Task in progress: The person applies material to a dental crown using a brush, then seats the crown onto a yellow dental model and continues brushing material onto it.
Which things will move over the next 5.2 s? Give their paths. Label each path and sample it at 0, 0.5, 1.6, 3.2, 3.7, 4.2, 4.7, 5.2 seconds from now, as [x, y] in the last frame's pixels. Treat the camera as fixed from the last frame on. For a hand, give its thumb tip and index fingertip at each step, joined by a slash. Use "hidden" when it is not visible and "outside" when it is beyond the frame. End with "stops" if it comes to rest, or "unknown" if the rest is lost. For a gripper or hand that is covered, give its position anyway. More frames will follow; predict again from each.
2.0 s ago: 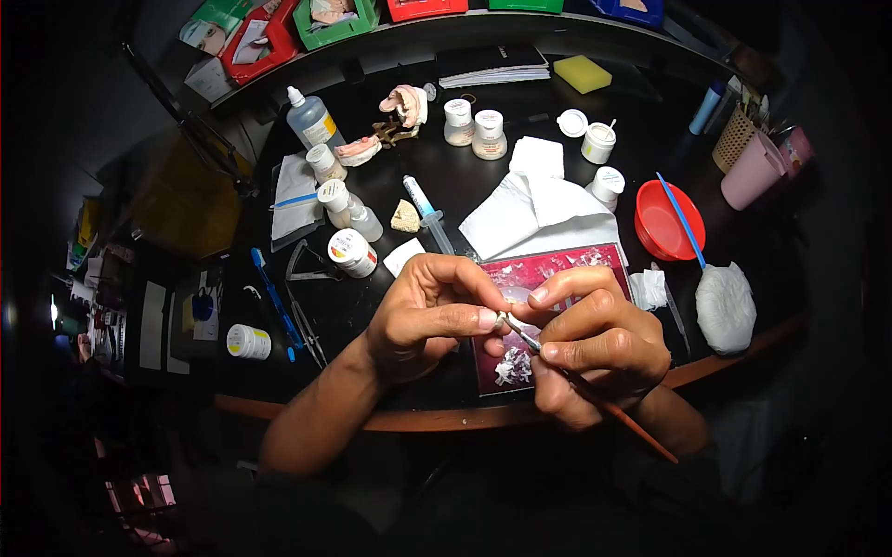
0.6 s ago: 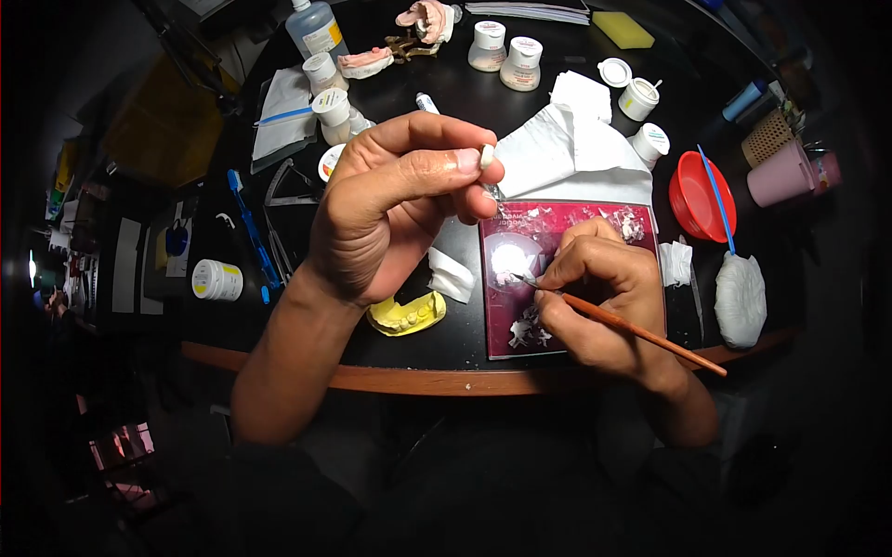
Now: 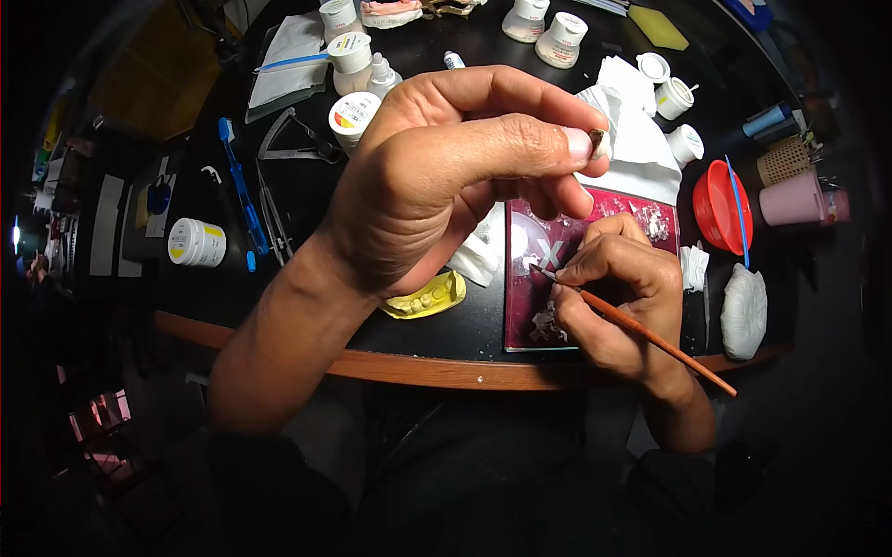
small white dental crown: [598, 142] [602, 179] [625, 268] hidden [618, 266] stops
fine brush with reddish-brown wooden handle: [636, 327] [697, 359] [697, 392] stops
left hand: [544, 136]/[592, 116] [560, 174]/[590, 156] [601, 259]/[627, 244] unknown
right hand: [569, 294]/[572, 283] [635, 316]/[657, 304] [648, 332]/[683, 332] stops

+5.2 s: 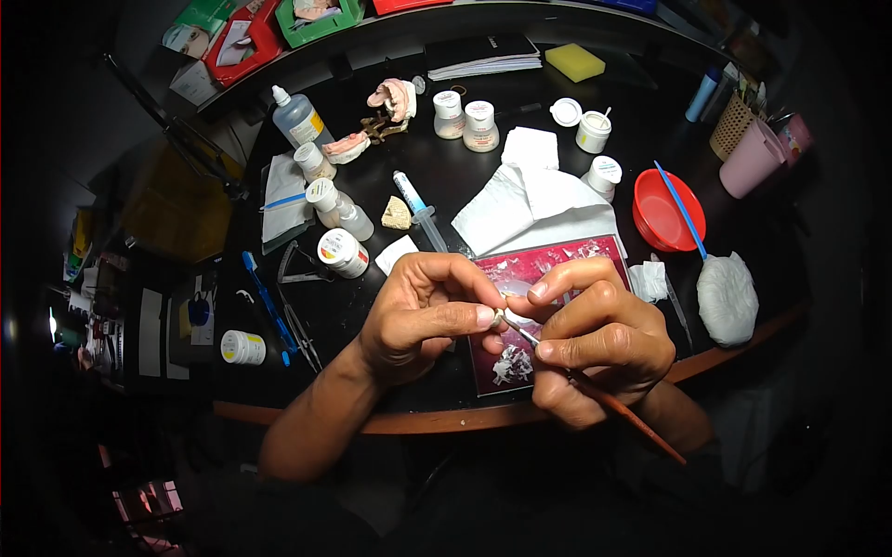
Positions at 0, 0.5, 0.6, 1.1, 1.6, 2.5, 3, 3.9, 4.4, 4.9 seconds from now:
small white dental crown: [499, 316] [497, 291] [498, 290] [499, 287] [499, 283] [496, 277] [498, 275] [474, 258] [485, 265] [494, 269]
fine brush with reddish-brown wooden handle: [595, 391] [596, 358] [598, 355] [606, 350] [606, 354] [790, 320] [786, 356] [604, 342] [597, 367] [599, 369]
left hand: [475, 317]/[489, 303] [480, 293]/[488, 278] [479, 293]/[487, 279] [480, 292]/[486, 279] [478, 287]/[483, 275] [482, 282]/[488, 263] [480, 283]/[493, 260] [465, 270]/[472, 242] [472, 278]/[477, 253] [481, 282]/[490, 255]
right hand: [536, 356]/[543, 352] [539, 320]/[544, 306] [540, 318]/[545, 303] [553, 315]/[566, 302] [554, 316]/[569, 303] [762, 285]/[765, 280] [758, 324]/[761, 323] [536, 301]/[546, 286] [535, 319]/[548, 312] [539, 320]/[554, 318]

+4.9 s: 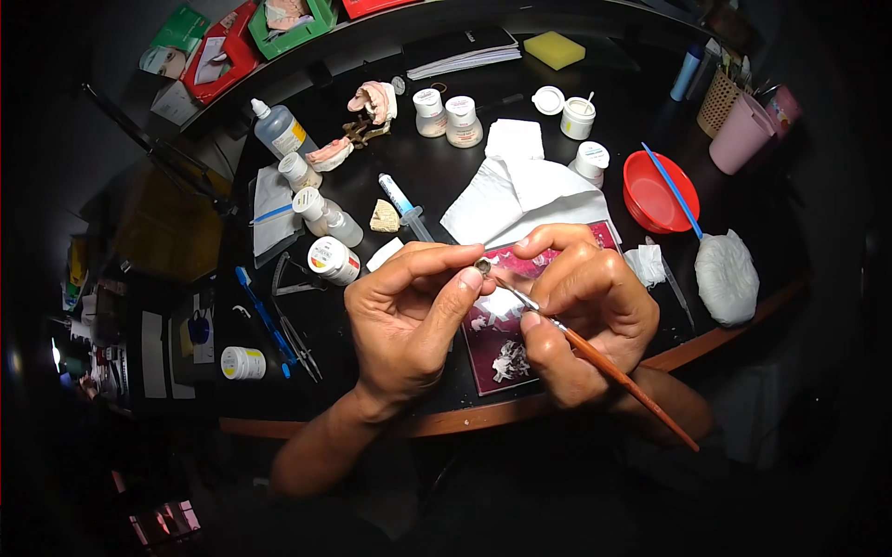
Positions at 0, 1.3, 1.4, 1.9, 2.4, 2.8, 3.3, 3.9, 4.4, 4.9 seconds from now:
fine brush with reddish-brown wooden handle: [598, 361] [583, 374] stops
left hand: [471, 280]/[477, 251] [477, 295]/[476, 269] stops
right hand: [532, 315]/[547, 312] [525, 317]/[550, 325] [524, 317]/[549, 325] [522, 321]/[548, 327] [522, 321]/[548, 327] [522, 319]/[547, 328] [522, 319]/[546, 327] [524, 319]/[548, 327] stops

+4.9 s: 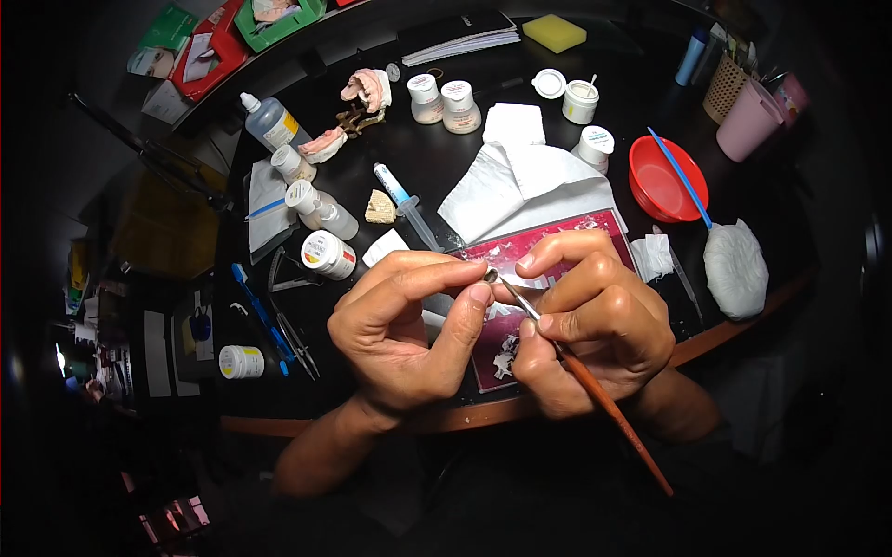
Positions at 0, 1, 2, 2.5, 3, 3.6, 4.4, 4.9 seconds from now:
left hand: [479, 293]/[477, 265] [452, 286]/[475, 264] stops

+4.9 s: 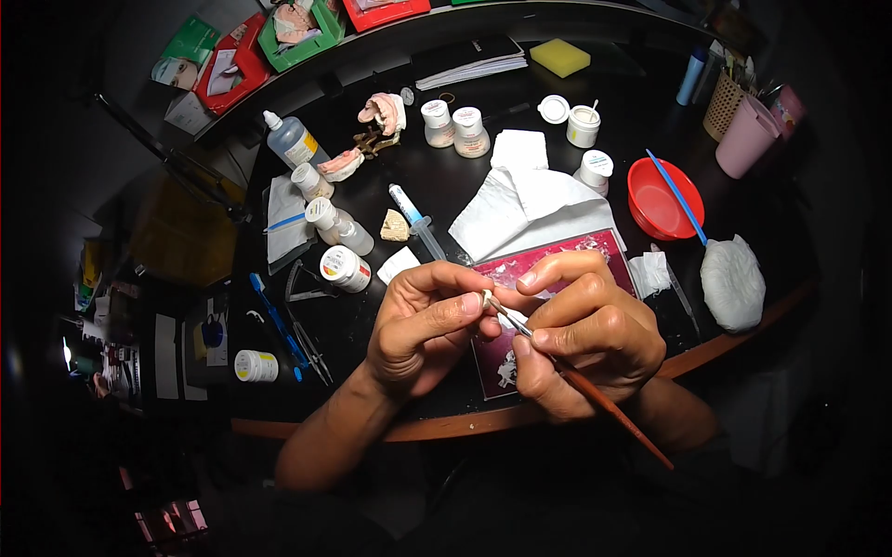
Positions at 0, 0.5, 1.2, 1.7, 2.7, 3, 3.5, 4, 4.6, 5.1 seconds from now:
fine brush with reddish-brown wooden handle: [584, 384] [584, 387] [591, 384] [602, 375] [590, 400] [598, 387] stops
right hand: [518, 339]/[543, 346] [518, 341]/[543, 348] [528, 334]/[550, 339] [538, 332]/[565, 336] [525, 347]/[547, 353] [534, 333]/[560, 339] stops

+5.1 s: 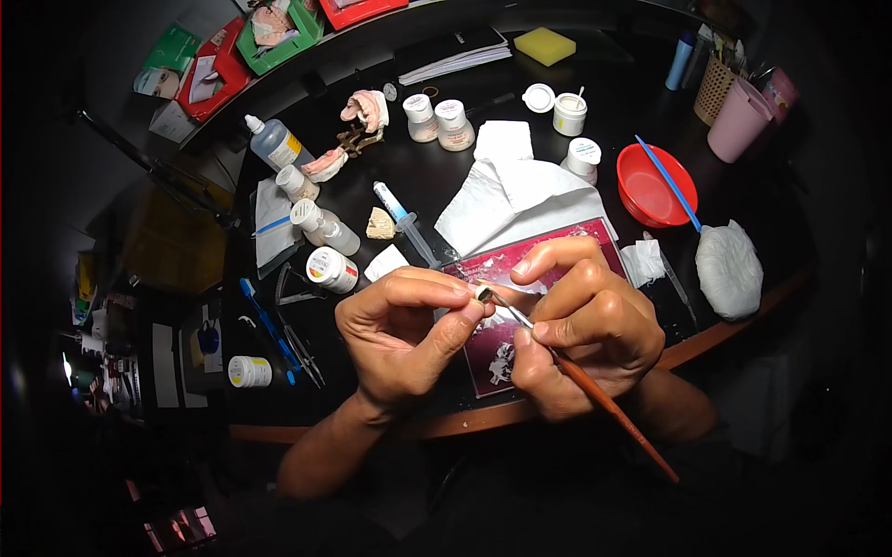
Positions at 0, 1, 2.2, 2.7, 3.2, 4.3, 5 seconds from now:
small white dental crown: [484, 294] [469, 286] [479, 306] [485, 311] [520, 300] [478, 350] [487, 343]
fine brush with reddish-brown wooden handle: [590, 387] [596, 340] [573, 359] [574, 362] [597, 350] [567, 370] [575, 366]
yellow dental arch model: hidden hidden [350, 353] [350, 353] [350, 353] [368, 394] [434, 339]
left hand: [471, 315]/[460, 303] [444, 298]/[449, 254] [456, 312]/[478, 247] [463, 318]/[486, 252] [377, 273]/[379, 247] [412, 380]/[345, 349] [476, 368]/[442, 270]
right hand: [520, 328]/[545, 337] [522, 290]/[520, 272] [484, 323]/[499, 309] [491, 320]/[504, 303] [525, 313]/[536, 272] [488, 358]/[484, 334] [496, 350]/[509, 338]

